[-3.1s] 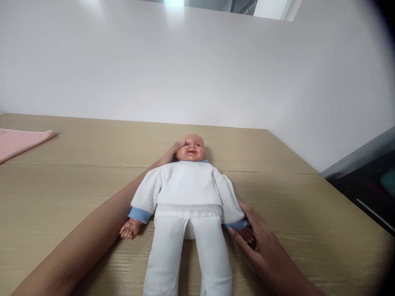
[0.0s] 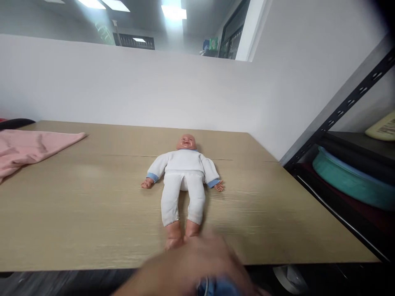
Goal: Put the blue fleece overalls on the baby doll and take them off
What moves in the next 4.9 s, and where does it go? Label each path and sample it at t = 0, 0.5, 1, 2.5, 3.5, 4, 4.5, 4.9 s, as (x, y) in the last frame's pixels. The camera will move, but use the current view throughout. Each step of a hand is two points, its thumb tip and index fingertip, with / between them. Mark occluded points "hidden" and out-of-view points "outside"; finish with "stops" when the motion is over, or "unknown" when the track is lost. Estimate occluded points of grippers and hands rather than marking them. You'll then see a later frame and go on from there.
blue fleece overalls: (221, 288) (220, 291) outside (188, 173) (190, 167) (189, 164) (187, 212) (188, 222)
left hand: outside/(237, 287) outside/(211, 267) outside (191, 145)/(194, 138) (173, 171)/(176, 168) (178, 160)/(175, 163) (176, 223)/(176, 211) (174, 216)/(175, 211)

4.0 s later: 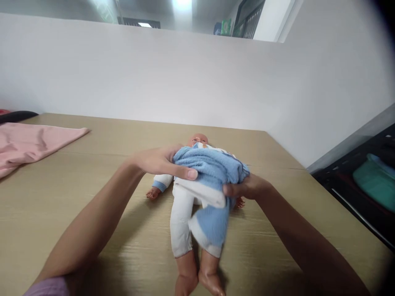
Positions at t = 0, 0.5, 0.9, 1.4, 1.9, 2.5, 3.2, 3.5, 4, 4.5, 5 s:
blue fleece overalls: (211, 183) (210, 255) (205, 252) (200, 247) (195, 260) (200, 233) (204, 235) (207, 237) (213, 234) (218, 244) (218, 238)
left hand: (199, 182)/(193, 182) (195, 272)/(193, 247) (187, 243)/(187, 231) (184, 238)/(183, 217) (176, 254)/(181, 245) (174, 229)/(180, 209) (176, 199)/(178, 190) (208, 221)/(207, 193) (221, 217)/(227, 215) (220, 244)/(227, 240) (210, 241)/(218, 235)
right hand: (219, 191)/(200, 176) (213, 292)/(204, 267) (212, 250)/(199, 238) (200, 243)/(191, 242) (198, 257)/(191, 236) (198, 237)/(193, 225) (224, 231)/(219, 222) (224, 224)/(217, 207) (232, 236)/(226, 227) (240, 248)/(227, 228) (245, 257)/(219, 225)

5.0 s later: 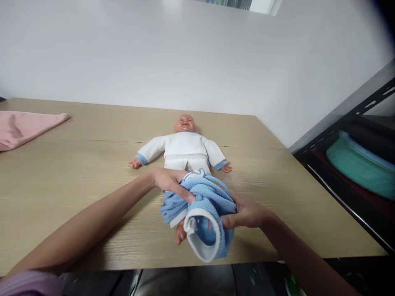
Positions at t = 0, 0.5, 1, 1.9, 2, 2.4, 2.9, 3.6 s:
blue fleece overalls: (200, 206) (201, 200) (202, 202) (204, 215) (204, 212) (198, 198) (189, 200) (184, 189)
right hand: (221, 218)/(202, 197) (221, 243)/(203, 194) (213, 213)/(210, 196) (216, 226)/(217, 211) unknown

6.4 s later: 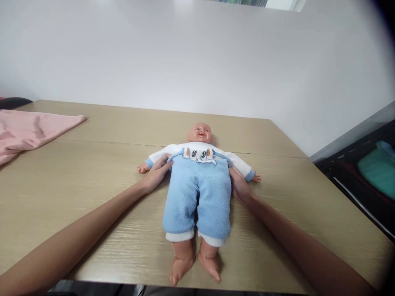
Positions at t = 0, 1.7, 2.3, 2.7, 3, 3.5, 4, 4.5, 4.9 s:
left hand: (175, 161)/(177, 162) (173, 154)/(180, 155) (172, 154)/(177, 154) (171, 157)/(176, 154) (171, 155)/(175, 156) (170, 157)/(165, 165) (169, 152)/(169, 155) (168, 154)/(168, 155) (167, 158)/(168, 159)
right hand: (223, 164)/(217, 160) (222, 166)/(219, 171) (222, 166)/(217, 165) (223, 165)/(220, 161) (223, 167)/(221, 164) (228, 168)/(228, 169) (216, 148)/(218, 151) (170, 154)/(160, 152) (167, 147)/(164, 143)

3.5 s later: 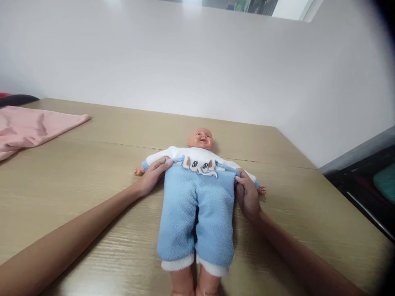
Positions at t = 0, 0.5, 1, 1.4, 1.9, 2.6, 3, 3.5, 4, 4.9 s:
blue fleece overalls: (198, 204) (198, 198) (196, 200) (195, 200) (194, 200) (193, 199) (193, 200) (192, 199) (193, 198) (195, 197)
left hand: (172, 161)/(167, 170) (172, 156)/(172, 160) (171, 158)/(170, 159) (170, 163)/(170, 164) (157, 168)/(160, 164) (160, 147)/(161, 153) (170, 149)/(168, 153) (171, 154)/(173, 155) (180, 149)/(180, 150) (186, 149)/(187, 148)
right hand: (234, 177)/(234, 178) (222, 154)/(223, 157) (172, 158)/(162, 155) (169, 150)/(167, 147) (181, 152)/(171, 148) (184, 147)/(185, 149) (185, 150)/(187, 153) (187, 150)/(188, 153) (187, 148)/(189, 152) (201, 151)/(203, 156)

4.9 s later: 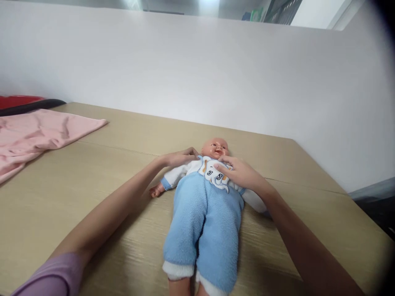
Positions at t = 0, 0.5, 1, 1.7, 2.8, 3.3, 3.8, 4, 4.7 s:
left hand: (198, 161)/(199, 159) (176, 177)/(191, 166) (163, 180)/(172, 158) (240, 178)/(242, 175) (239, 173)/(234, 172) (229, 165)/(232, 162) (224, 165)/(230, 161) (232, 166)/(232, 160) (241, 171)/(238, 166)
right hand: (214, 165)/(215, 169) (216, 165)/(221, 172) (227, 175)/(230, 169) (269, 188)/(274, 177) (249, 180)/(242, 183) unknown

